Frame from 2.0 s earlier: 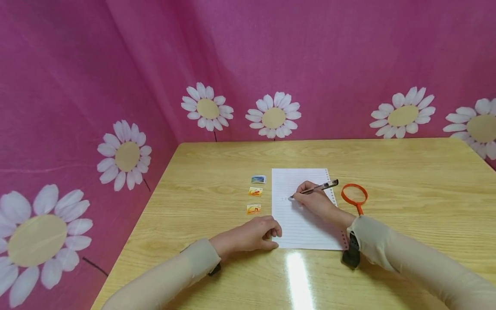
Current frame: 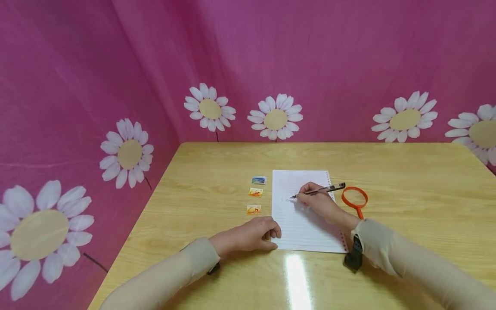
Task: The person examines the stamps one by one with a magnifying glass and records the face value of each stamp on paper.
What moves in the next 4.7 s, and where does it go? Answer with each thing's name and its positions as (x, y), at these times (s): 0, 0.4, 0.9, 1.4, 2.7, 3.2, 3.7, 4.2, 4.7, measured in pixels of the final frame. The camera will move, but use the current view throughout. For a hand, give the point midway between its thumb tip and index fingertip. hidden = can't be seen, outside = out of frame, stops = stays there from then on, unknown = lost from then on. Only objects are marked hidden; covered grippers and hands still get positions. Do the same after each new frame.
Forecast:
black ballpoint pen: (319, 191) (321, 192) (326, 193) (337, 194) (373, 193) (385, 194) (399, 196) (416, 198) (431, 202)
right hand: (299, 194) (301, 194) (305, 195) (313, 194) (341, 190) (352, 192) (364, 192) (378, 193) (391, 194)

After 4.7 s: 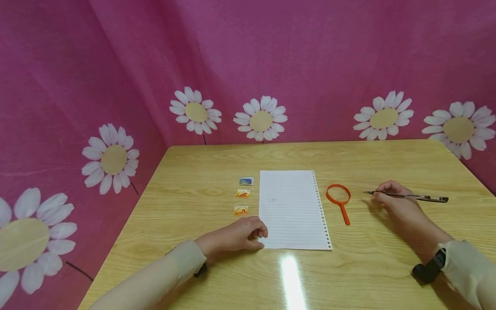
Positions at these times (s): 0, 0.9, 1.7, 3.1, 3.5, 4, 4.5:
black ballpoint pen: (405, 195) (405, 199) (390, 217) (364, 221) (352, 223) stops
left hand: (266, 238) (267, 239) (266, 238) (266, 235) (253, 207) (243, 192) (243, 190)
right hand: (371, 190) (367, 188) (373, 186) (352, 191) (353, 191) (350, 201) (345, 213)

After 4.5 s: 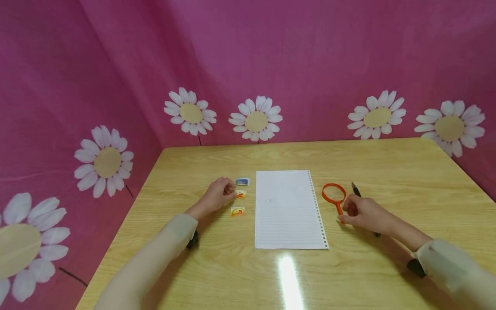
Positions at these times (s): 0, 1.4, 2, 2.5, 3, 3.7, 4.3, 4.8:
orange magnifying glass: (336, 200) (337, 193) (333, 191) (325, 190) (317, 191) (305, 190) (294, 191) (285, 191)
right hand: (341, 212) (345, 206) (344, 202) (337, 200) (329, 199) (317, 197) (307, 196) (298, 195)

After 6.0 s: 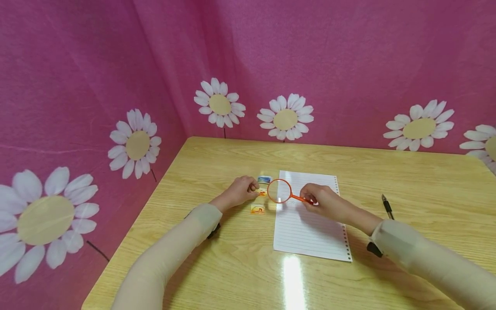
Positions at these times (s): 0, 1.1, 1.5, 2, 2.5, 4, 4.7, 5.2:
orange magnifying glass: (288, 195) (279, 195) (279, 196) (279, 196) (280, 196) (292, 196) (300, 196) (305, 197)
right hand: (304, 199) (295, 198) (295, 199) (295, 199) (296, 199) (307, 200) (316, 201) (320, 201)

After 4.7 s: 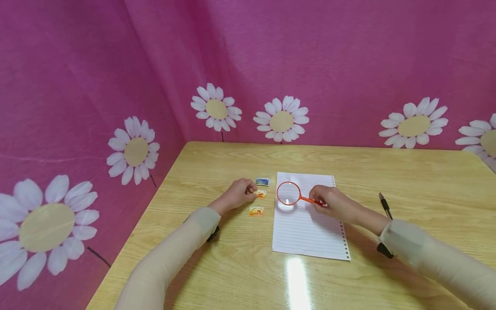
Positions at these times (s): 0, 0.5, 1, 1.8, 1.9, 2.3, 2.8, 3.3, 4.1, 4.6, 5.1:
orange magnifying glass: (298, 196) (302, 197) (308, 197) (315, 198) (317, 199) (323, 199) (327, 199) (337, 199) (354, 202) (361, 203) (366, 202)
right hand: (313, 200) (317, 201) (323, 202) (331, 204) (332, 204) (336, 205) (341, 205) (350, 205) (369, 209) (375, 211) (379, 212)

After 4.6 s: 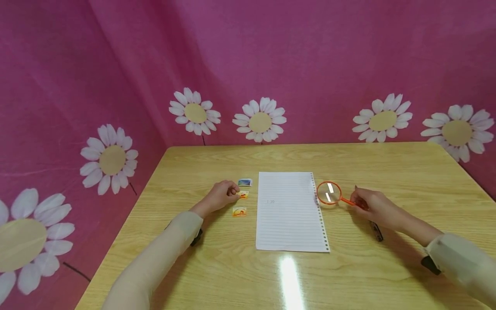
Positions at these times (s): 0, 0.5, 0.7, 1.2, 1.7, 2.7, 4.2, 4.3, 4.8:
black ballpoint pen: (376, 229) (376, 229) (376, 229) (376, 229) (376, 229) (376, 229) (376, 229) (367, 215) (368, 215)
left hand: (243, 193) (243, 193) (243, 193) (243, 193) (243, 193) (243, 194) (263, 232) (263, 235) (262, 238)
right hand: (350, 204) (353, 204) (354, 204) (353, 205) (354, 209) (346, 214) (357, 194) stops

